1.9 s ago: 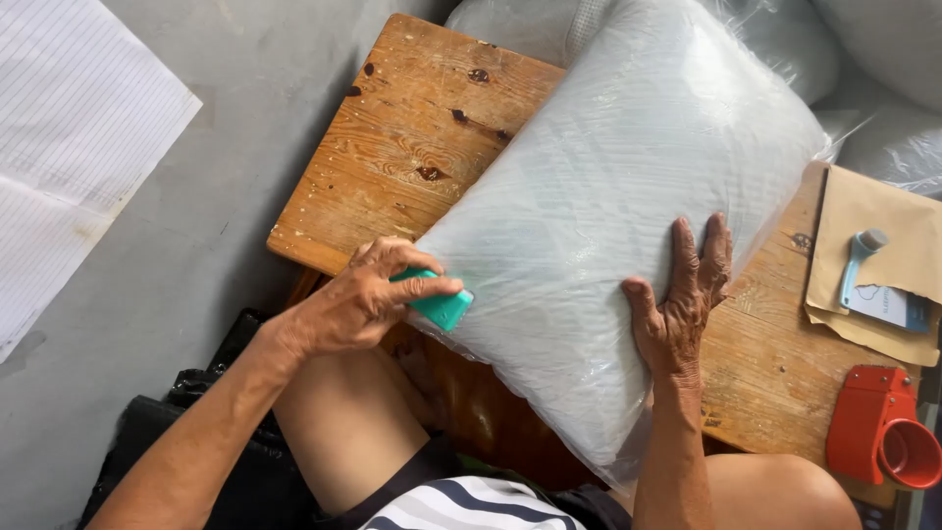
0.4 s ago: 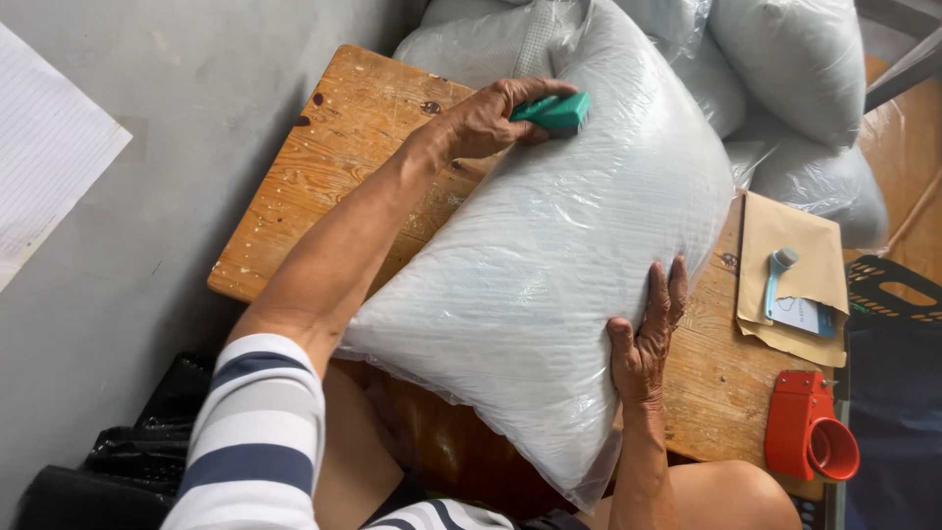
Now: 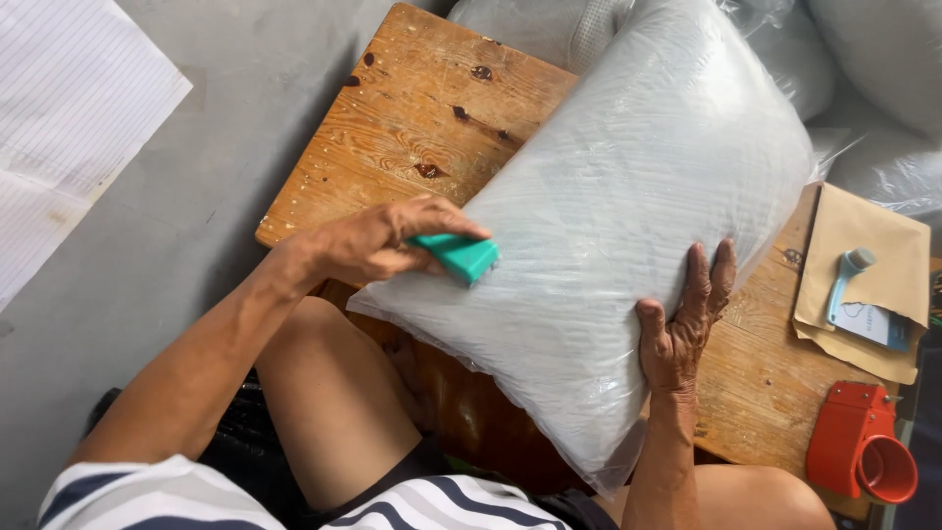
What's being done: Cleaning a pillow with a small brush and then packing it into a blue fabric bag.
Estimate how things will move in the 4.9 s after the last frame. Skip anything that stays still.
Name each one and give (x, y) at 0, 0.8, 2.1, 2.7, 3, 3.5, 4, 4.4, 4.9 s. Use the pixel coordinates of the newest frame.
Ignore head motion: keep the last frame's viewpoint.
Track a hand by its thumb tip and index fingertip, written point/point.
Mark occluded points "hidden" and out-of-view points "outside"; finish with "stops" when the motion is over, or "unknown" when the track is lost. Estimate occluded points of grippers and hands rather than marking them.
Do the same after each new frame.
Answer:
white pillow in clear plastic wrap: (611, 228) (617, 238) (619, 238) (616, 239) (615, 238) (629, 248) (620, 242) (618, 239) (639, 232)
teal scrub brush: (456, 253) (430, 329) (500, 256) (588, 474) (541, 299) (559, 398) (554, 388) (618, 435) (701, 421)
left hand: (436, 261)/(484, 235) (451, 341)/(412, 313) (499, 280)/(498, 226) (571, 466)/(609, 464) (545, 318)/(556, 274) (558, 434)/(574, 339) (548, 275)/(554, 218) (549, 315)/(542, 202) (583, 283)/(555, 174)
right hand: (638, 308)/(697, 246) (634, 296)/(692, 235) (680, 285)/(700, 234) (689, 289)/(706, 243) (681, 286)/(700, 239) (557, 418)/(570, 376) (567, 403)/(553, 367) (634, 463)/(651, 419) (689, 449)/(700, 413)

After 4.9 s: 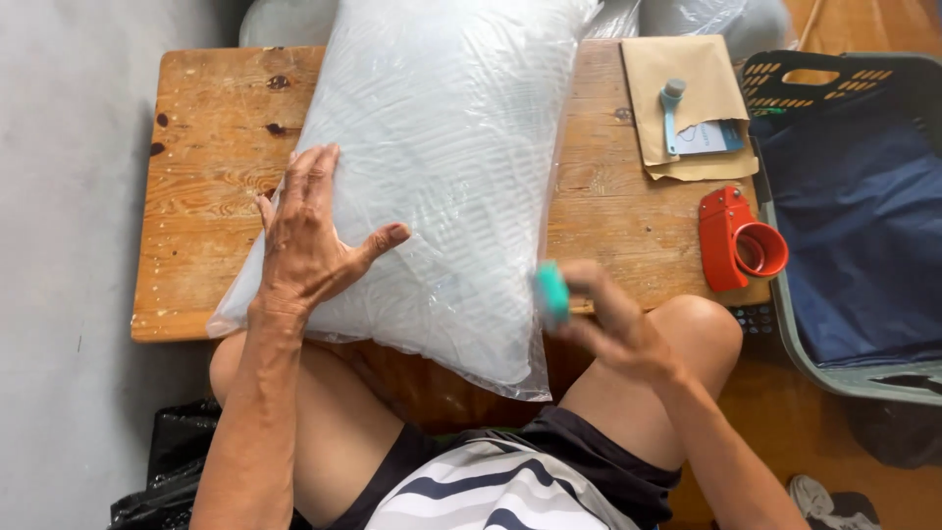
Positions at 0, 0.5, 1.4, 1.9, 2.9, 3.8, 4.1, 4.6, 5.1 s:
white pillow in clear plastic wrap: (427, 162) (422, 162) (423, 167) (395, 166) (399, 163) (406, 161) (406, 164) (409, 169) (402, 174)
teal scrub brush: (552, 293) (545, 213) (562, 360) (632, 290) (438, 313) (446, 390) (559, 157) (417, 322) (489, 280)
left hand: (404, 230)/(334, 148) (408, 231)/(337, 144) (328, 220)/(275, 174) (546, 411)/(521, 328) (316, 269)/(345, 260) (325, 289)/(371, 257) (344, 286)/(367, 275) (334, 286)/(385, 268) (335, 285)/(372, 270)
right hand: (556, 321)/(545, 287) (538, 248)/(547, 210) (543, 385)/(565, 350) (605, 318)/(651, 282) (446, 344)/(439, 291) (458, 406)/(441, 362) (555, 178)/(573, 128) (436, 348)/(405, 306) (498, 313)/(499, 261)

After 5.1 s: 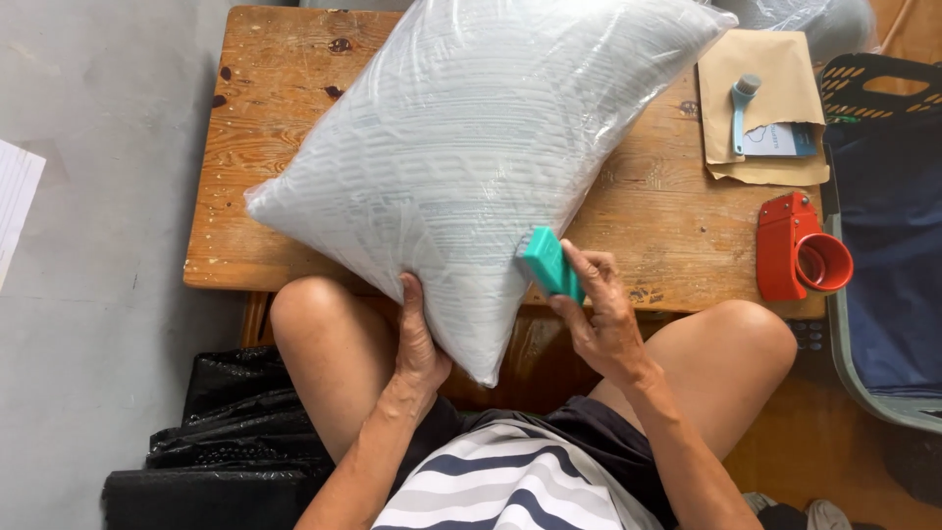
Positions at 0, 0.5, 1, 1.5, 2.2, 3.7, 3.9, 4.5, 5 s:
white pillow in clear plastic wrap: (478, 147) (483, 143) (483, 145) (472, 157) (480, 155) (488, 159) (489, 160) (471, 167) (479, 165)
teal scrub brush: (551, 265) (524, 314) (494, 365) (625, 72) (487, 303) (512, 329) (528, 425) (540, 76) (498, 389)
left hand: (405, 251)/(430, 243) (407, 283)/(442, 246) (409, 264)/(432, 253) (416, 273)/(425, 258) (396, 296)/(439, 260) (430, 293)/(405, 260) (372, 281)/(390, 249) (371, 262)/(388, 217) (330, 252)/(379, 212)
right hand: (554, 300)/(564, 246) (524, 334)/(532, 292) (508, 375)/(485, 338) (621, 99)/(645, 50) (514, 325)/(472, 271) (541, 340)/(502, 309) (563, 429)/(523, 412) (541, 107)/(550, 54) (515, 385)/(515, 380)

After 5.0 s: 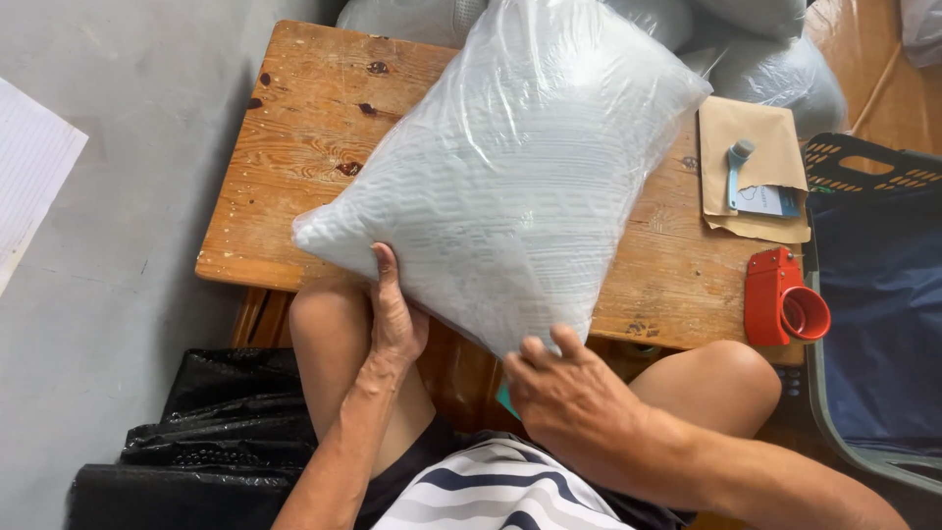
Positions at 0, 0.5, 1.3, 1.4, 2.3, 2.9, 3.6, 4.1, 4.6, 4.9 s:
white pillow in clear plastic wrap: (515, 184) (515, 182) (517, 191) (515, 190) (525, 198) (527, 194) (535, 190) (552, 184) (546, 181) (546, 177)
teal scrub brush: (509, 396) (545, 439) (626, 81) (604, 81) (623, 92) (547, 154) (534, 335) (461, 308) (428, 230) (456, 165)
left hand: (374, 247)/(412, 218) (384, 254)/(408, 221) (407, 263)/(403, 229) (409, 266)/(402, 231) (405, 277)/(411, 232) (397, 269)/(411, 226) (415, 284)/(420, 243) (434, 296)/(422, 248) (439, 291)/(436, 249) (443, 293)/(431, 244)
right hand: (527, 393)/(526, 389) (557, 426)/(552, 425) (630, 97)/(641, 49) (603, 108)/(621, 53) (618, 110)/(641, 63) (548, 186)/(553, 127) (560, 357)/(513, 311) (485, 329)/(431, 274) (454, 256)/(414, 209) (467, 198)/(440, 154)

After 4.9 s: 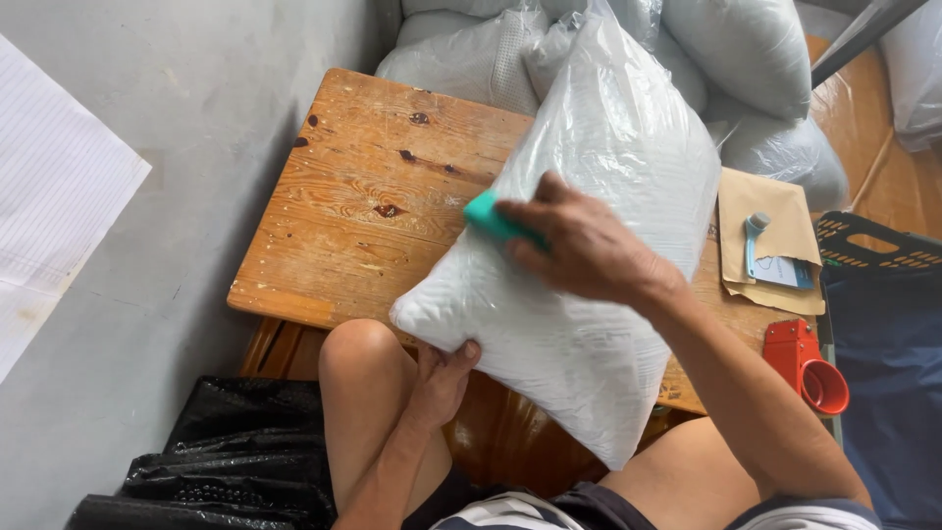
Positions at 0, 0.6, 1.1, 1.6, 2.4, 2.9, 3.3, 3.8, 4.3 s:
white pillow in clear plastic wrap: (581, 236) (581, 236) (577, 241) (572, 244) (587, 228) (587, 228) (578, 217) (583, 210) (582, 218)
teal scrub brush: (503, 221) (431, 259) (497, 316) (503, 306) (540, 308) (500, 287) (554, 344) (404, 227) (565, 346)
left hand: (475, 339)/(465, 289) (478, 349)/(472, 310) (468, 342)/(445, 291) (404, 318)/(446, 274) (460, 282)/(372, 249) (517, 313)/(488, 271) (567, 370)/(564, 321) (418, 240)/(390, 201) (580, 366)/(563, 313)
right hand: (513, 252)/(488, 209) (455, 255)/(420, 243) (523, 334)/(487, 277) (523, 329)/(495, 285) (542, 336)/(560, 277) (590, 214)/(606, 191) (581, 179)/(594, 149) (598, 211)/(614, 172) (608, 206)/(623, 169)

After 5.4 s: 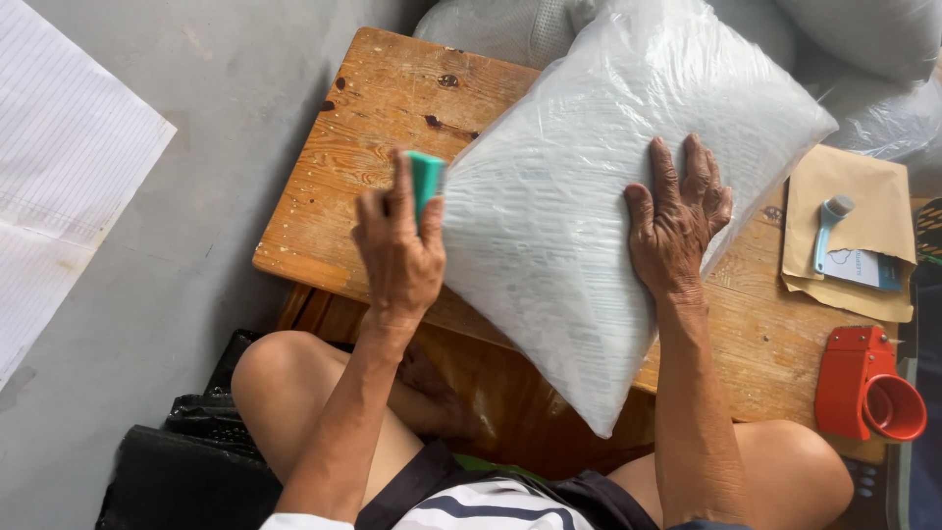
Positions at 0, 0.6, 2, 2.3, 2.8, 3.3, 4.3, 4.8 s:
white pillow in clear plastic wrap: (615, 191) (605, 190) (612, 189) (608, 197) (605, 201) (589, 194) (581, 188) (593, 192)
teal scrub brush: (424, 184) (410, 108) (377, 242) (491, 317) (537, 344) (518, 242) (585, 77) (458, 112)
left hand: (431, 200)/(401, 154) (412, 120)/(393, 87) (391, 248)/(355, 227) (508, 331)/(474, 298) (548, 371)/(521, 314) (450, 273)/(362, 209) (423, 226)/(441, 210) (469, 250)/(457, 217)
right hand: (629, 188)/(656, 142) (629, 194)/(656, 148) (627, 200)/(655, 153) (633, 196)/(661, 151) (631, 205)/(660, 158) (536, 266)/(524, 223) (597, 106)/(595, 68) (478, 132)/(466, 108)

